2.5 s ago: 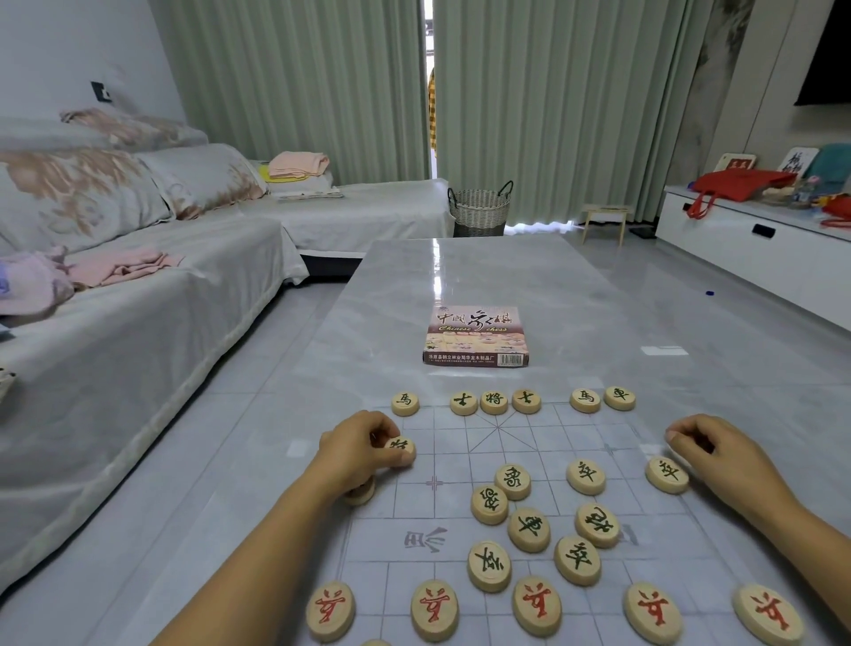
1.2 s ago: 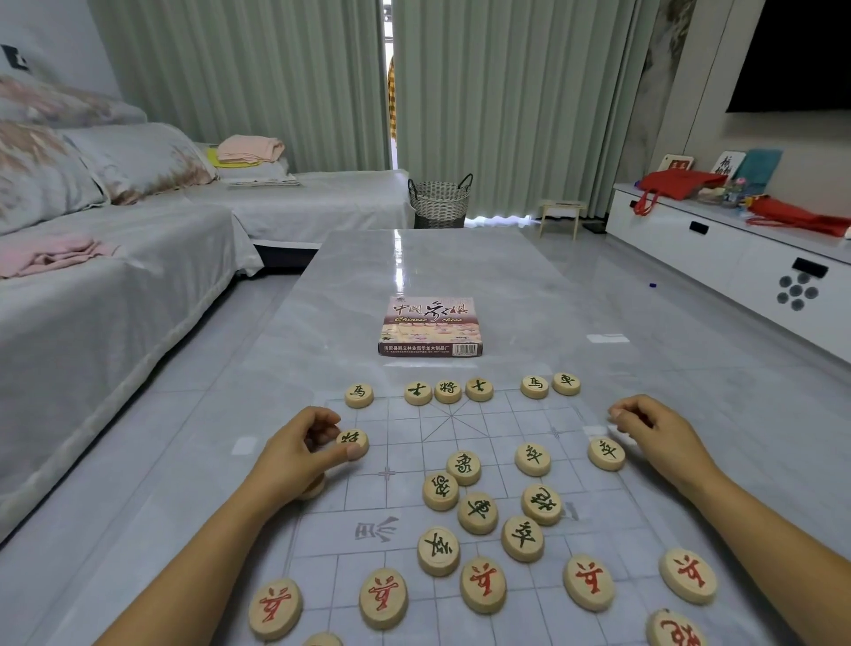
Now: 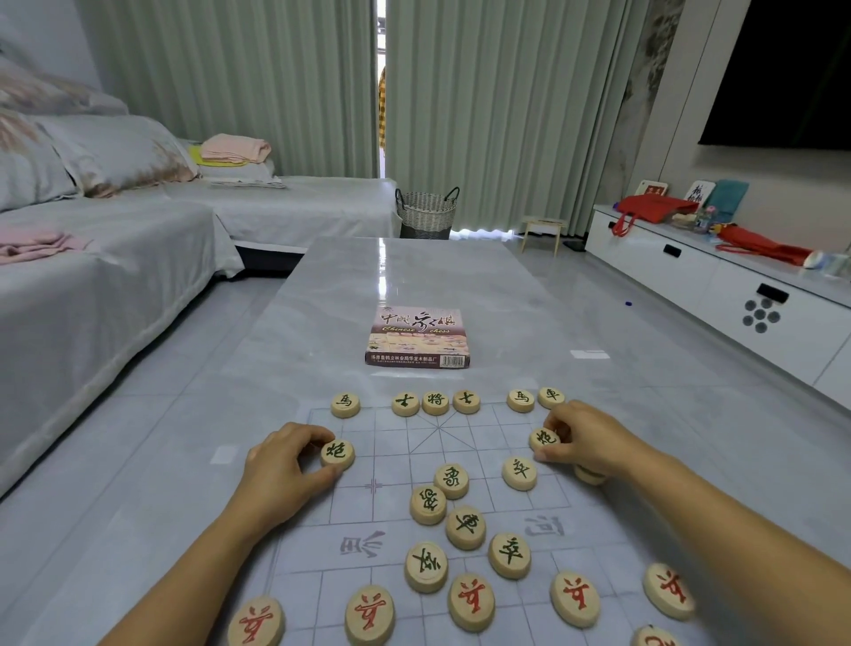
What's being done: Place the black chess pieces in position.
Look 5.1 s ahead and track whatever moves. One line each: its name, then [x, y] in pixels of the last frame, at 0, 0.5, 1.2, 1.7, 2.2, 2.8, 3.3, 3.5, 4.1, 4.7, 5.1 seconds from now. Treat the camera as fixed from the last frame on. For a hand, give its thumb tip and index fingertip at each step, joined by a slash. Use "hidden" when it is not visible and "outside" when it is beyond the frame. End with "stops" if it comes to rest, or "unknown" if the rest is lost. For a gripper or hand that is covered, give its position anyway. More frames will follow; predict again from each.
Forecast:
black elephant chess piece: [451, 481] [451, 481] [464, 454] [493, 399] stops
black elephant chess piece: [427, 503] [427, 503] [427, 503] [427, 503] [427, 503] [427, 503] [427, 503] [427, 503] [422, 468] [371, 425] [375, 404]
left hand: [343, 464]/[337, 439] [343, 464]/[337, 442] [343, 458]/[334, 438] [342, 457]/[335, 441] [341, 455]/[336, 438] [339, 457]/[335, 440] [340, 452]/[334, 438] [334, 452]/[334, 438] stops
right hand: [530, 452]/[545, 432] [529, 454]/[549, 435] [456, 455]/[451, 431] [486, 398]/[487, 382] [567, 342]/[560, 336] [483, 400]/[484, 377] [522, 389]/[517, 381] [467, 458]/[457, 442] [409, 484]/[399, 444] [369, 424]/[373, 401] [368, 411]/[377, 385]

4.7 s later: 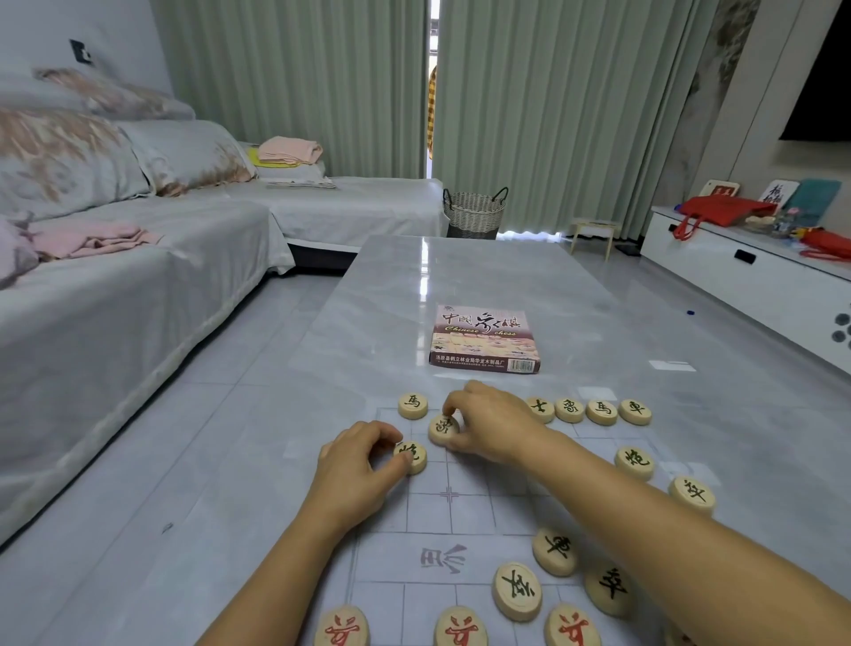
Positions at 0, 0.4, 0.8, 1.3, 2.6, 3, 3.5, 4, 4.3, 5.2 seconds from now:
black elephant chess piece: [443, 429] [444, 407] stops
black chariot chess piece: [556, 550] [556, 550] [556, 550] [556, 550] [377, 405] stops
black soldier chess piece: [610, 587] [610, 587] [610, 587] [610, 587] [610, 587] [610, 587] [610, 587] [610, 587] [607, 584] [532, 489]
left hand: [409, 454]/[408, 444] [410, 453]/[407, 447] [410, 450]/[407, 443] [411, 450]/[406, 431] [388, 407]/[372, 389] [372, 417]/[352, 383] [339, 476]/[330, 460] [352, 478]/[336, 465] [348, 473]/[334, 471] [347, 469]/[334, 472]
right hand: [441, 428]/[443, 404] [437, 414]/[444, 386] [437, 409]/[437, 376] [725, 449]/[730, 475] [736, 469]/[739, 496] [737, 467]/[742, 494] [695, 464]/[690, 454] [599, 496]/[589, 450] [598, 597]/[584, 543] [504, 600]/[485, 526]

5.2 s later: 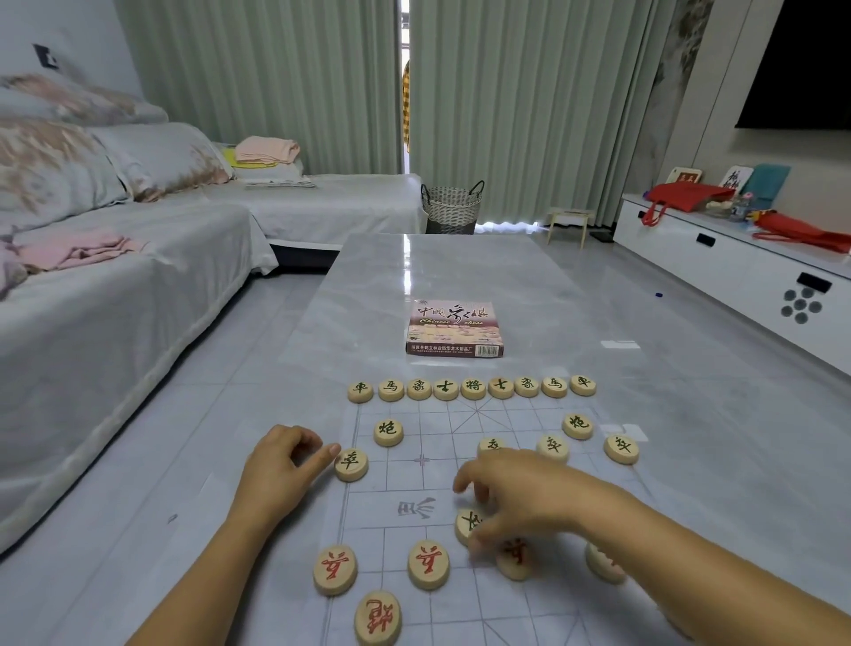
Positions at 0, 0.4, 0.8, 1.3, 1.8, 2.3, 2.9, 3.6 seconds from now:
black soldier chess piece: [471, 526] [431, 457] [426, 453] stops
left hand: [335, 443]/[324, 447] [356, 460]/[337, 443] [357, 475]/[346, 438] [355, 470]/[345, 436] [359, 465]/[341, 431] stops
right hand: [462, 531]/[449, 480] [419, 463]/[407, 442] [413, 452]/[429, 430] [414, 460]/[420, 430] [455, 429]/[461, 398] [614, 462]/[616, 443] [606, 440]/[617, 411] [526, 401]/[526, 379]

